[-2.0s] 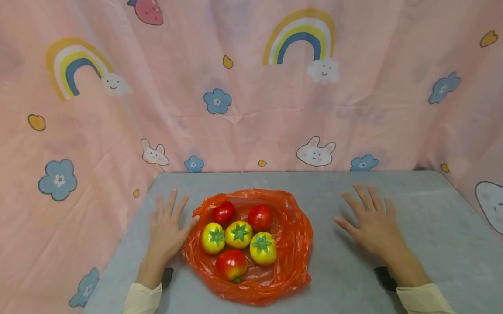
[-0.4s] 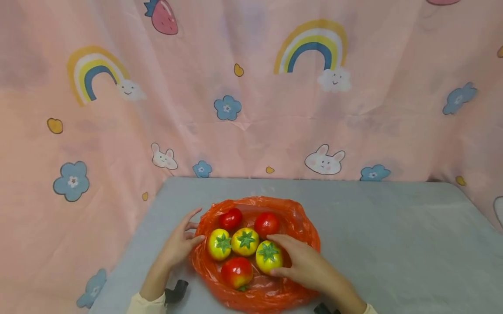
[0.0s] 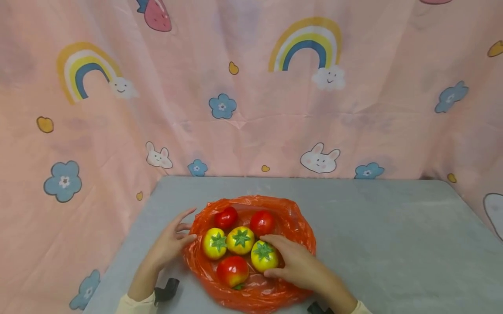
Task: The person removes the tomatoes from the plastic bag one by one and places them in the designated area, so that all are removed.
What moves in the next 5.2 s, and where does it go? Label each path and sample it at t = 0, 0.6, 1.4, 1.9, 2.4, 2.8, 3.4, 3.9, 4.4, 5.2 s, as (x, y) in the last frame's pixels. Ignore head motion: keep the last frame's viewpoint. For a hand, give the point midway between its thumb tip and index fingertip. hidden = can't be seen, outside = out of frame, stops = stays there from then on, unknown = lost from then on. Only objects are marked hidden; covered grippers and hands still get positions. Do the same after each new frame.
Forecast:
yellow-red tomato with green stem: (264, 256) (268, 250) (274, 242) (290, 230) (308, 218) (320, 215) (328, 219) stops
right hand: (268, 255) (273, 248) (280, 241) (296, 227) (313, 215) (324, 212) (332, 215) stops

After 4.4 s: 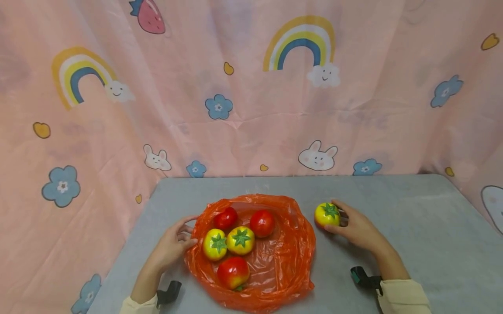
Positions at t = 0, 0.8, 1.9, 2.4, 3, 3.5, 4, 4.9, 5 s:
yellow-red tomato with green stem: (233, 272) (233, 272) (233, 272) (233, 272) (233, 272) (233, 275) (248, 271) (262, 253) (263, 253)
right hand: (333, 213) (334, 213) (329, 209) (302, 219) (248, 264) (238, 278) (252, 270) (266, 245) (265, 245)

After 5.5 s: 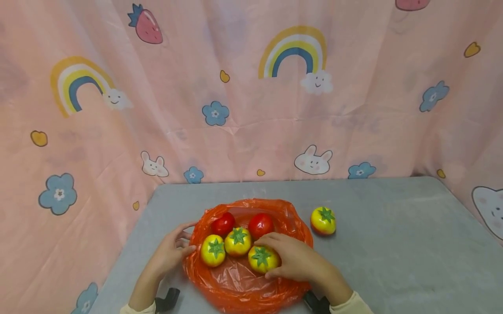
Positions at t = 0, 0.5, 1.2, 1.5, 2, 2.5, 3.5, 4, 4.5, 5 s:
yellow-red tomato with green stem: (263, 258) (263, 258) (275, 248) (283, 242) (290, 251) (292, 248) (346, 215) (349, 219) (348, 221) (346, 221)
right hand: (266, 259) (266, 259) (279, 248) (286, 242) (292, 252) (295, 246) (351, 210) (355, 213) (353, 216) (353, 219)

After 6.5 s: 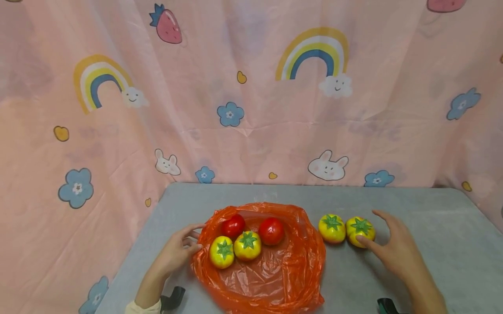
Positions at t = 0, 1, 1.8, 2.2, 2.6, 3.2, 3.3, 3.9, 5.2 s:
yellow-red tomato with green stem: (271, 231) (271, 232) (270, 236) (275, 252) (276, 249) (278, 253) (280, 253) (308, 262) (345, 236)
right hand: (368, 220) (276, 235) (272, 236) (278, 241) (280, 251) (281, 251) (283, 251) (309, 260) (348, 235)

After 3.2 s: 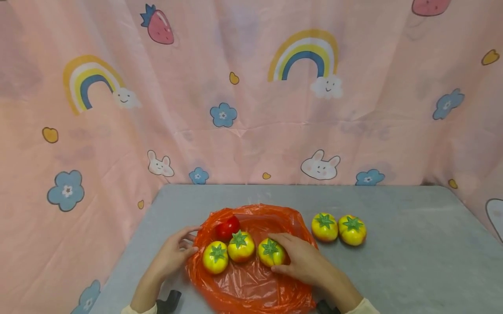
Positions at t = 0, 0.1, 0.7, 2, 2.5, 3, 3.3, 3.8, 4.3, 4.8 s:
yellow-red tomato with green stem: (272, 252) (274, 252) (302, 261) (337, 234) (359, 225) (374, 220) (381, 221) (383, 227) (382, 231) (382, 231)
right hand: (275, 251) (277, 250) (302, 258) (340, 232) (363, 221) (380, 214) (387, 215) (389, 220) stops

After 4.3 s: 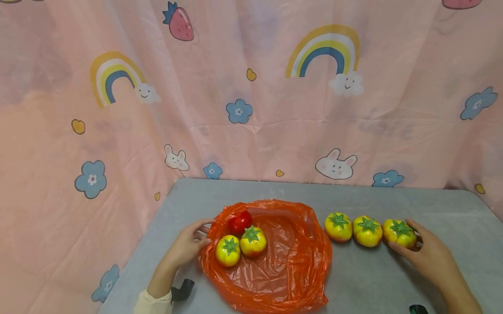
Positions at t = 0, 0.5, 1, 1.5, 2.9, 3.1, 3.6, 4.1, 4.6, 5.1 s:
yellow-red tomato with green stem: (253, 242) (253, 242) (253, 242) (253, 242) (253, 242) (253, 242) (255, 243) (255, 245) (256, 253) (256, 258)
right hand: (404, 227) (406, 227) (407, 227) (406, 227) (315, 231) (280, 238) (259, 241) (259, 245) (262, 252) (262, 256)

